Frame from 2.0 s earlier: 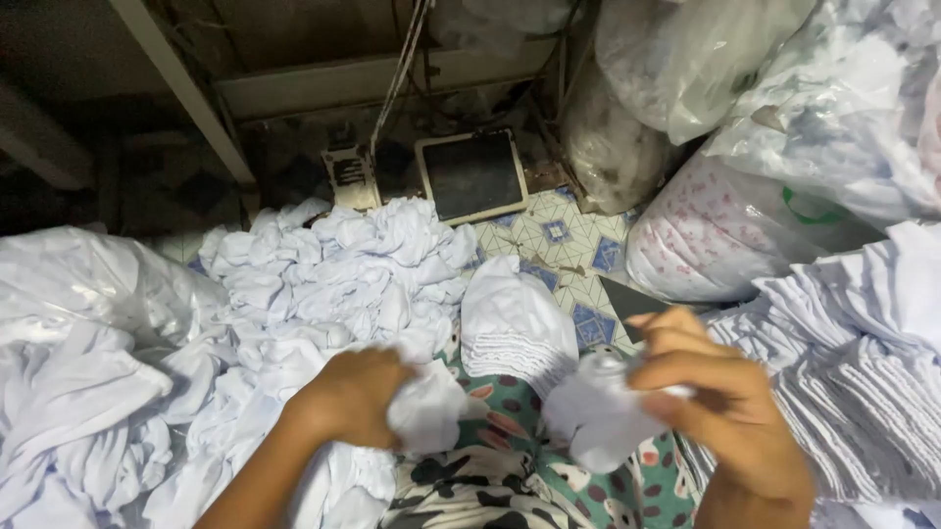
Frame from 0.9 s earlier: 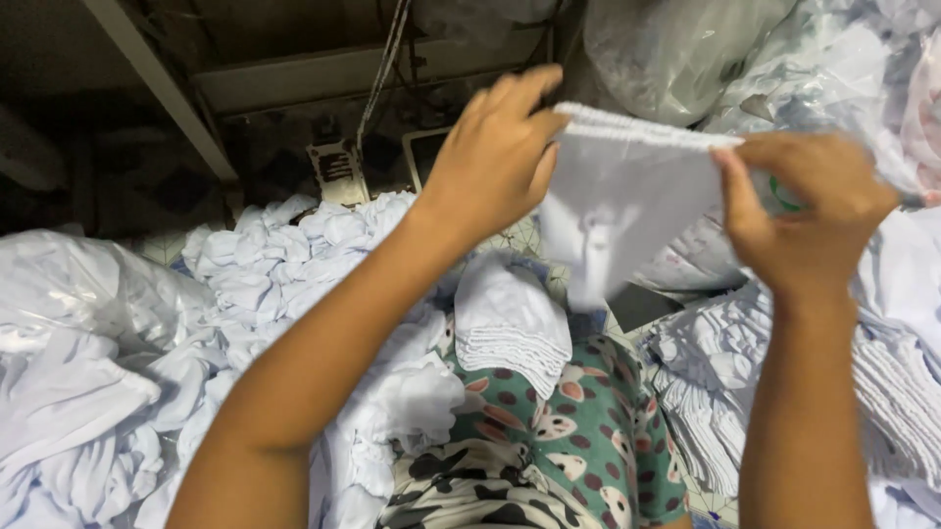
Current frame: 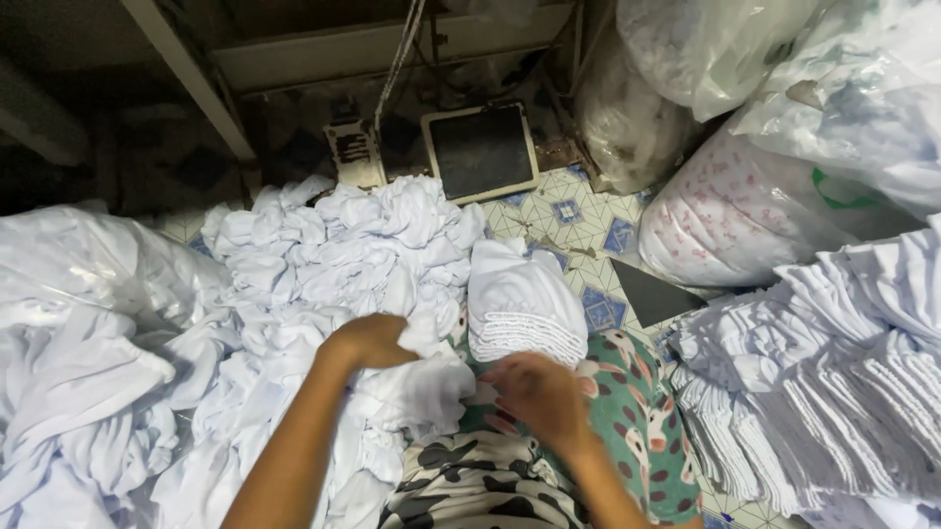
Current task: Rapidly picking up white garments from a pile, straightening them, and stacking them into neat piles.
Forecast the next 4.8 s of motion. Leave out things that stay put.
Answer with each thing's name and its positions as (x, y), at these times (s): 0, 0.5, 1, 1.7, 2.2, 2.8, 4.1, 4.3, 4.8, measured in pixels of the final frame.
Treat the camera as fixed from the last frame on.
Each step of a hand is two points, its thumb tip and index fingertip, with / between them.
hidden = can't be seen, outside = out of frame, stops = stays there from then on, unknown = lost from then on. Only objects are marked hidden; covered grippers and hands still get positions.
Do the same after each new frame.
white baby pants: (419, 389) (460, 375) (469, 343) (565, 474) (611, 412) (597, 197) (534, 279) stops
white baby pants: hidden hidden hidden hidden hidden hidden (455, 387) (496, 385) (644, 449)
left hand: (414, 362)/(399, 337) (455, 365)/(460, 348) (436, 334)/(459, 322) (484, 485)/(461, 459) (443, 369)/(419, 344) (539, 200)/(530, 197) (445, 313)/(479, 268) (442, 323)/(481, 344) (560, 421)/(540, 407)
right hand: (506, 380)/(491, 381) (502, 351)/(501, 308) (487, 379)/(494, 361) (620, 477)/(633, 434) (827, 462)/(830, 437) (685, 228)/(673, 221) (482, 379)/(472, 332) (524, 379)/(533, 351) (692, 463)/(706, 440)

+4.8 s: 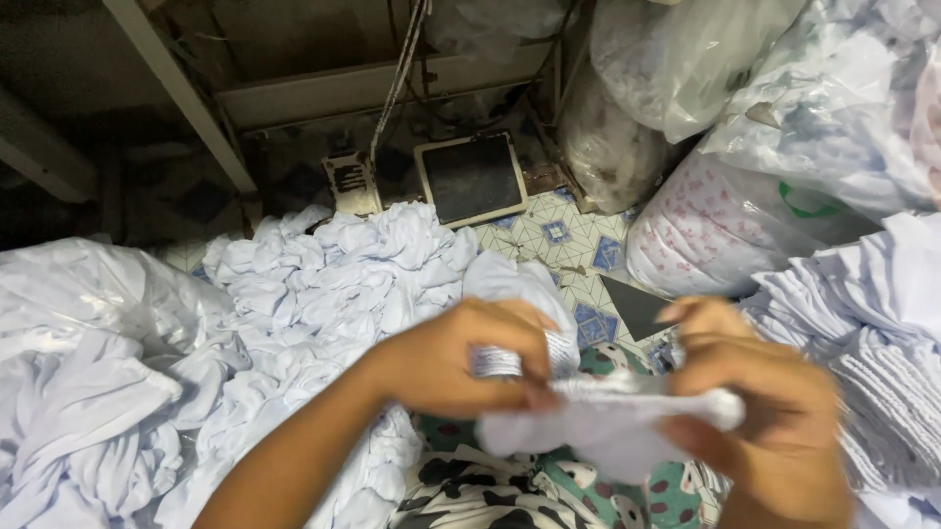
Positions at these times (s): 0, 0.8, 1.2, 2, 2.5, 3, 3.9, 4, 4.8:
white baby pants: (610, 422) (560, 313) (596, 170) (498, 280) stops
white baby pants: hidden hidden hidden hidden (334, 301) (384, 321) (476, 393) (522, 371) (497, 400)
left hand: (542, 411)/(524, 401) (518, 256)/(504, 230) (517, 142)/(541, 118) (366, 329)/(328, 317) (337, 297)/(335, 301) (332, 287)/(362, 308) (458, 422)/(470, 320) (470, 394)/(477, 370) (460, 362)/(452, 347)
right hand: (659, 441)/(670, 419) (759, 343)/(760, 334) (686, 197)/(688, 172) (580, 343)/(565, 330) (593, 345)/(578, 331) (425, 376)/(448, 290) (524, 354)/(514, 312) (579, 332)/(572, 298) (523, 395)/(527, 335)

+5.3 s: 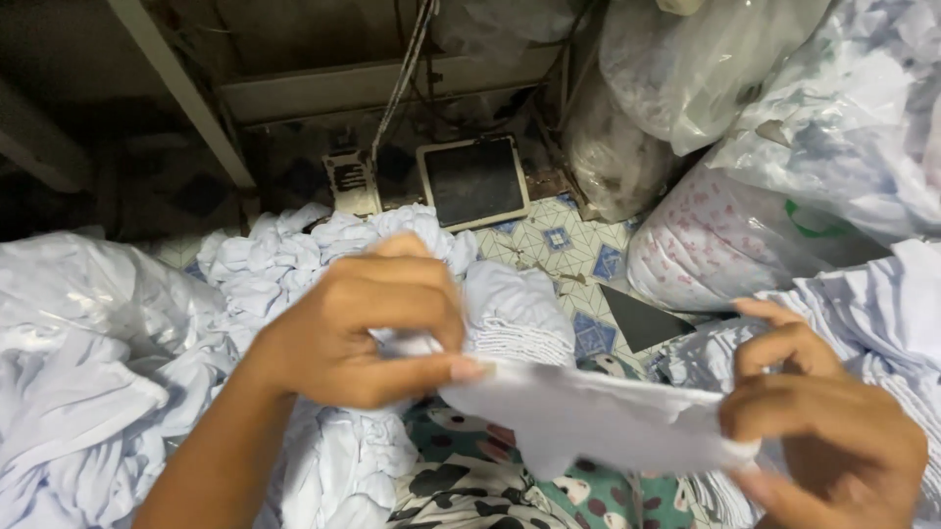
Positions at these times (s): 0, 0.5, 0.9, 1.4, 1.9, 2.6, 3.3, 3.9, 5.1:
white baby pants: (603, 419) (638, 155) (510, 274) stops
white baby pants: hidden hidden hidden hidden (390, 269) (323, 268) (441, 323) (447, 416) (559, 191)
left hand: (469, 372)/(445, 371) (568, 60)/(585, 44) (472, 315)/(473, 306) (408, 278)/(394, 212) (400, 287)/(391, 266) (284, 274)/(302, 261) (423, 270)/(456, 222) (553, 353)/(548, 348) (515, 193)/(511, 194)
right hand: (734, 479)/(737, 456) (753, 122)/(754, 88) (568, 340)/(566, 311) (592, 371)/(593, 351) (592, 380)/(588, 360) (614, 347)/(615, 335) (523, 370)/(532, 345) (570, 387)/(551, 329) (647, 223)/(669, 209)

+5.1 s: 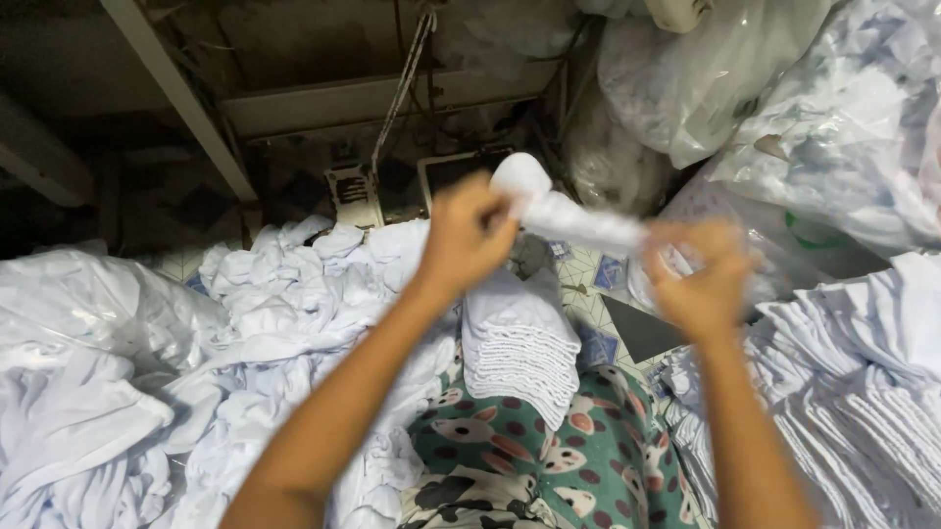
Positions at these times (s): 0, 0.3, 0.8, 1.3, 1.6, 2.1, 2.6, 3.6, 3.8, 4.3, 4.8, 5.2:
white baby pants: (566, 213) (507, 300) (506, 299) (506, 299) (506, 299) (506, 299) (506, 299) (506, 299) (506, 299) hidden hidden hidden
white baby pants: hidden hidden (363, 311) (384, 381) (393, 407) (504, 399) (482, 474) outside (590, 517) (579, 260) (530, 255) (523, 288)
left hand: (519, 212)/(515, 213) (472, 338)/(483, 328) (369, 320)/(359, 299) (356, 375)/(341, 354) (323, 368)/(327, 375) (360, 364)/(380, 339) (465, 435)/(457, 387) outside outside (515, 157)/(502, 139) (491, 307)/(486, 299) (498, 302)/(498, 295)
right hand: (651, 240)/(673, 227) (568, 356)/(564, 341) (598, 378)/(592, 371) (510, 360)/(520, 312) (527, 385)/(517, 376) (680, 484)/(676, 459) (510, 451)/(498, 410) (724, 486)/(739, 514) (785, 504)/(820, 526) (741, 202)/(754, 182) (585, 318)/(585, 311) (559, 313)/(555, 310)

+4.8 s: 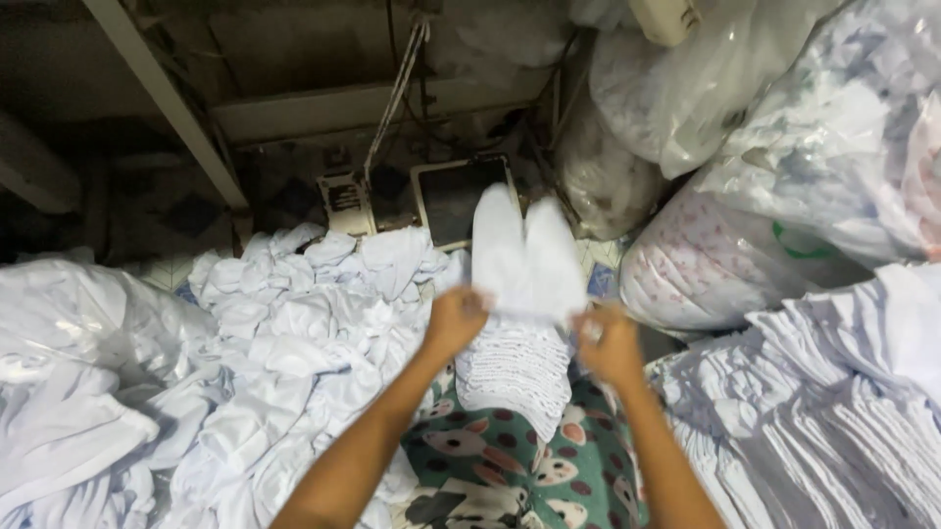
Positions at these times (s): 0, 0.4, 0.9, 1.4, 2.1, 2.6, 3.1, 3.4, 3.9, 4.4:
white baby pants: (525, 264) (517, 298) (497, 299) (497, 299) hidden hidden hidden hidden hidden hidden
white baby pants: hidden hidden (323, 246) (323, 248) (537, 401) (559, 279) (513, 303) (506, 299) hidden hidden
stack of white baby pants: (513, 360) (513, 360) (513, 360) (513, 360) (513, 360) (513, 360) (513, 360) (505, 343) (511, 323) (793, 140)
left hand: (485, 317)/(481, 309) (493, 312)/(493, 305) (492, 344)/(502, 319) (323, 263)/(316, 257) (421, 401)/(395, 387) (514, 158)/(498, 141) (481, 339)/(479, 330) (494, 360)/(488, 330) (507, 401)/(501, 342) (797, 183)/(825, 126)
right hand: (580, 328)/(579, 320) (554, 323)/(549, 320) (504, 353)/(514, 345) (506, 354)/(519, 340) (602, 383)/(613, 349) (685, 201)/(693, 189) (569, 361)/(559, 347) (528, 388)/(534, 325) (518, 395)/(520, 328) (552, 358)/(555, 339)

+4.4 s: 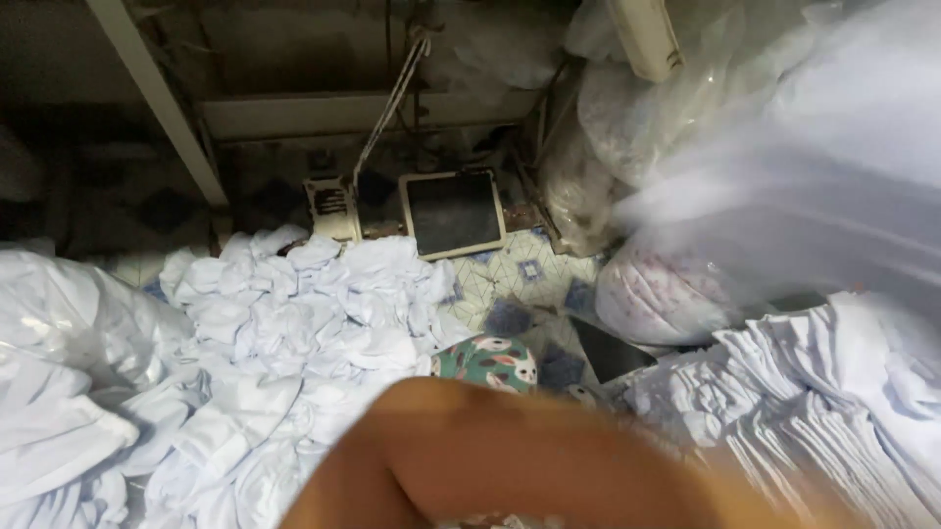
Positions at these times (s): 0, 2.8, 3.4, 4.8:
white baby pants: hidden (328, 281) (605, 380) (513, 333)
left hand: (798, 220)/(824, 170) (343, 286)/(333, 271) (531, 353)/(548, 327) (451, 386)/(455, 383)
right hand: (547, 373)/(549, 354) (746, 388)/(766, 363) (679, 389)/(685, 367) (567, 431)/(559, 407)

